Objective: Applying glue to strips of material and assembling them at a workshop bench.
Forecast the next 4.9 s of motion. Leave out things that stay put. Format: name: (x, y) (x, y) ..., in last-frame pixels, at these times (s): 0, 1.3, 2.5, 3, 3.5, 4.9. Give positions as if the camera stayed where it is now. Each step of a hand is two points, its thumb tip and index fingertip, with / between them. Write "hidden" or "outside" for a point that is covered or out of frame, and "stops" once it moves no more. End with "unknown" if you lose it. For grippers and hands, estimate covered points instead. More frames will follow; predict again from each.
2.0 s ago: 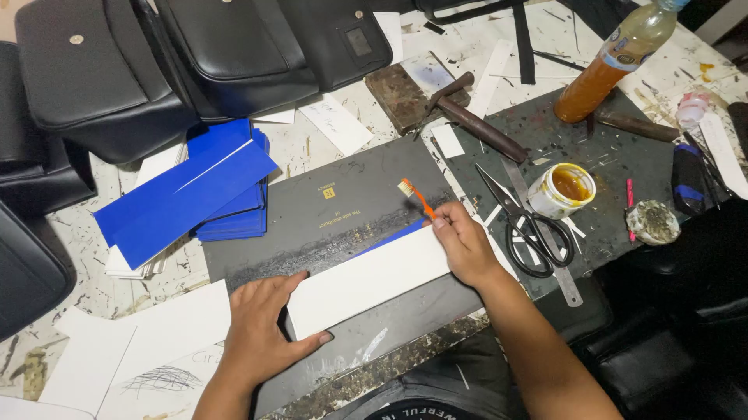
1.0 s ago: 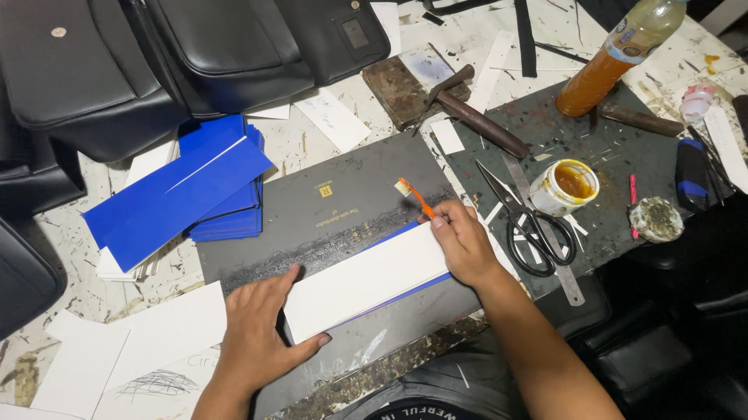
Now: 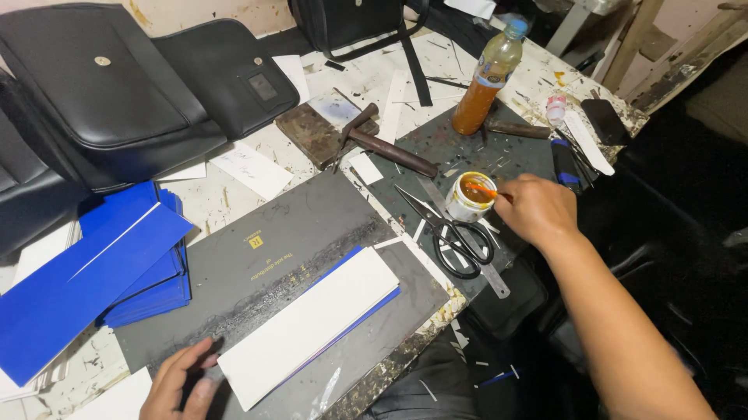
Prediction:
orange toothbrush: (491, 194) (399, 313) (387, 296) (381, 274) (398, 280) (383, 284)
left hand: (207, 383)/(207, 349) (221, 389)/(213, 361) (207, 390)/(207, 365) (213, 383)/(211, 361) (211, 386)/(210, 360) (217, 381)/(215, 355)
right hand: (503, 201)/(505, 197) (406, 331)/(406, 315) (402, 312)/(405, 304) (389, 287)/(386, 282) (407, 295)/(408, 287) (392, 299)/(391, 289)

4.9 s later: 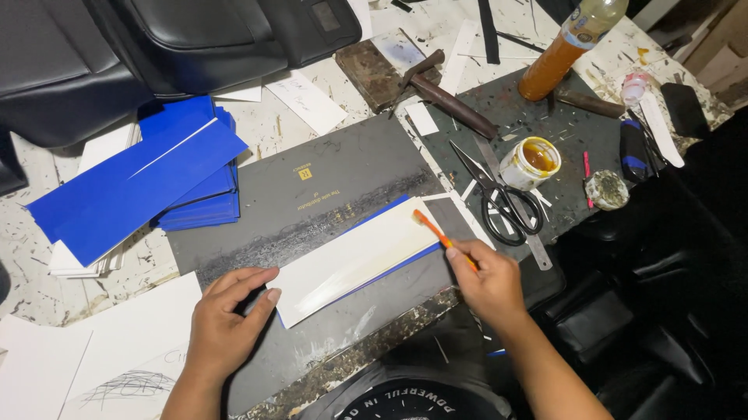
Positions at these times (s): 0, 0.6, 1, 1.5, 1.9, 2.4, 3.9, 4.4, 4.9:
orange toothbrush: (444, 239) (572, 164) (579, 162) (506, 215) (404, 256) (351, 266) (303, 315) (320, 313) (321, 286)
left hand: (276, 297)/(275, 274) (275, 297)/(270, 290) (269, 303)/(272, 290) (271, 294)/(272, 278) (267, 295)/(269, 282) (267, 296)/(257, 268) (279, 337)/(240, 253) (287, 333)/(242, 257) (291, 326)/(254, 257)
right hand: (452, 255)/(451, 246) (586, 176)/(588, 178) (594, 173)/(594, 174) (530, 237)/(523, 227) (415, 271)/(414, 263) (360, 279)/(361, 276) (320, 319)/(325, 328) (337, 325)/(330, 318) (334, 296)/(334, 301)

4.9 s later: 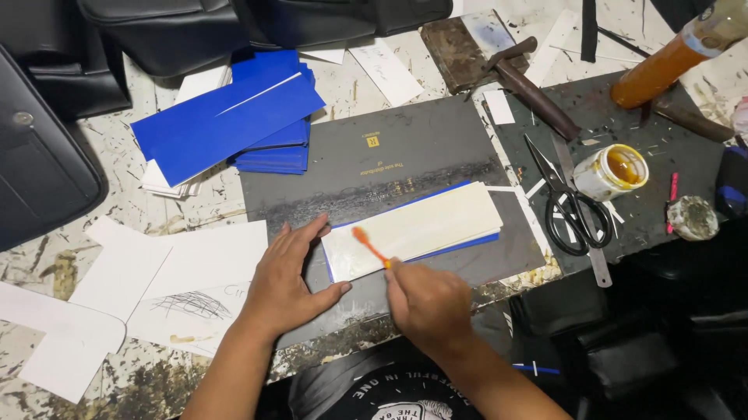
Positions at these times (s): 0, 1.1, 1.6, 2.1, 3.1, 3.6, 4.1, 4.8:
orange toothbrush: (381, 257) (520, 230) (440, 275) (462, 245) stops
left hand: (347, 288)/(326, 216) (341, 291)/(336, 227) (344, 291)/(332, 225) (348, 291)/(332, 229) stops
right hand: (392, 269)/(391, 274) (525, 244)/(526, 240) (454, 286)/(452, 291) (469, 260)/(469, 256) stops

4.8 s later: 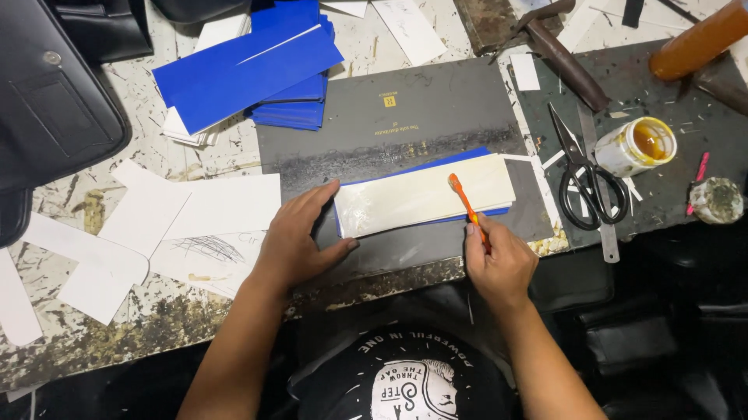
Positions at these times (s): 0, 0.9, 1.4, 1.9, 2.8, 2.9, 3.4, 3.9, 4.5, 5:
orange toothbrush: (470, 211) (511, 186) (435, 239) (411, 231) (557, 164) (548, 167) (535, 172) (533, 172) (534, 171) (550, 172)
white rectangular strip: (424, 196) (420, 195) (420, 196) (421, 196) (422, 199) (423, 199) (421, 198) (422, 198) (424, 200) (435, 214)
left hand: (352, 242)/(336, 181) (353, 243)/(337, 183) (353, 243)/(334, 184) (353, 244)/(334, 185) (359, 251)/(349, 190) (360, 245)/(351, 191) (358, 246)/(352, 190) (353, 246)/(350, 193) (361, 234)/(352, 206) (360, 235)/(356, 232)
right hand: (473, 225)/(478, 219) (514, 199)/(516, 194) (442, 253)/(445, 251) (424, 244)/(424, 250) (560, 179)/(559, 172) (554, 184)/(549, 179) (538, 188)/(534, 182) (537, 188)/(534, 181) (539, 189)/(534, 182) (556, 192)/(551, 184)

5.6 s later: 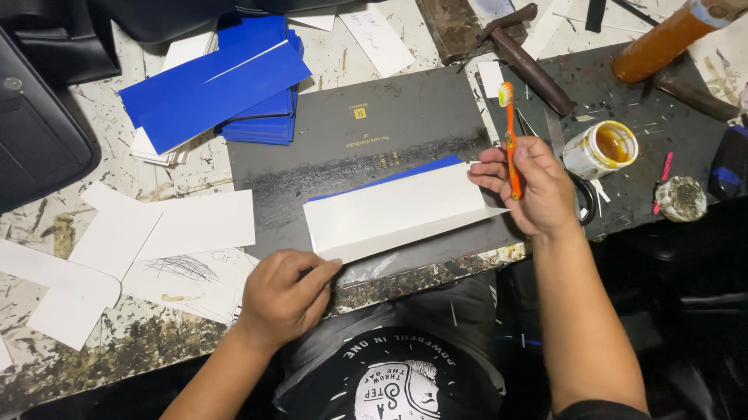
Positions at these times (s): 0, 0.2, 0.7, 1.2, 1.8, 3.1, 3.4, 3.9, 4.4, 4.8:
orange toothbrush: (511, 141) (512, 146) (502, 157) (496, 163) (469, 169) (491, 192) (509, 184) (493, 191) (491, 192) (518, 213)
white rectangular strip: (411, 236) (411, 233) (409, 239) (398, 243) (359, 247) (379, 241) (393, 239) (410, 216) (261, 61) (529, 17)
white rectangular strip: (394, 205) (394, 205) (394, 205) (392, 197) (356, 224) (396, 194) (406, 195) (402, 193) (412, 187) (433, 194)
left hand: (329, 273)/(335, 263) (317, 278)/(330, 259) (310, 280)/(320, 268) (295, 287)/(309, 258) (248, 255)/(256, 244) (268, 247)/(283, 235) (347, 251)/(339, 224) (423, 250)/(421, 244) (190, 55)/(205, 56) outside
right hand: (521, 148)/(507, 145) (522, 154)/(507, 150) (511, 165)/(499, 159) (503, 176)/(493, 168) (479, 189)/(472, 175) (469, 216)/(476, 210) (480, 210)/(476, 198) (478, 210)/(473, 197) (479, 203)/(496, 188) (501, 213)/(511, 199)

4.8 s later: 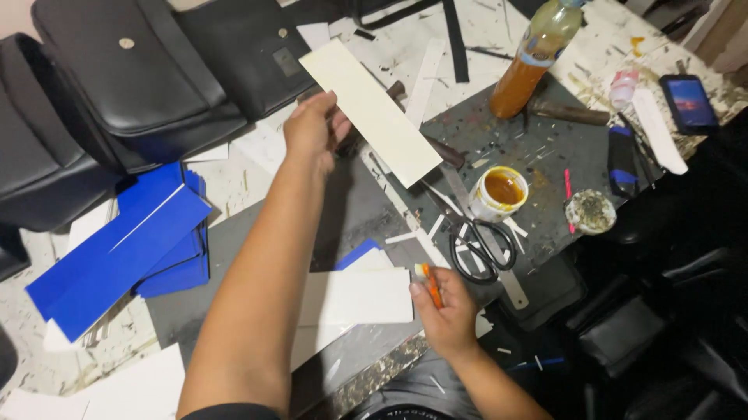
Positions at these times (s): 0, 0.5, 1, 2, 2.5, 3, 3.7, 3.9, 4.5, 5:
orange toothbrush: (432, 287) (437, 286) (437, 281) (366, 260) (371, 260) (451, 231) (462, 249) (462, 248) (469, 250) (432, 254)
white rectangular strip: (370, 113) (370, 109) (365, 117) (349, 129) stops
white rectangular strip: (345, 296) (342, 297) (339, 294) (320, 299) (323, 297) (313, 310) stops
stack of white and blue strips: (327, 324) (327, 324) (327, 324) (319, 301) (324, 302) (316, 315) stops
left hand: (324, 99)/(328, 96) (336, 104)/(334, 119) (331, 123)/(334, 106) (320, 366)/(290, 270) (299, 360)/(268, 278) (231, 401)/(176, 381) (205, 406)/(197, 385) (205, 408)/(201, 383) (216, 402)/(212, 380) (226, 399)/(200, 366)
right hand: (415, 292)/(422, 273) (415, 288)/(422, 271) (418, 284)/(425, 271) (376, 321)/(356, 229) (393, 310)/(359, 232) (436, 250)/(431, 240) (447, 263)/(436, 256) (447, 262)/(434, 256) (453, 260)/(439, 255) (422, 269)/(414, 254)

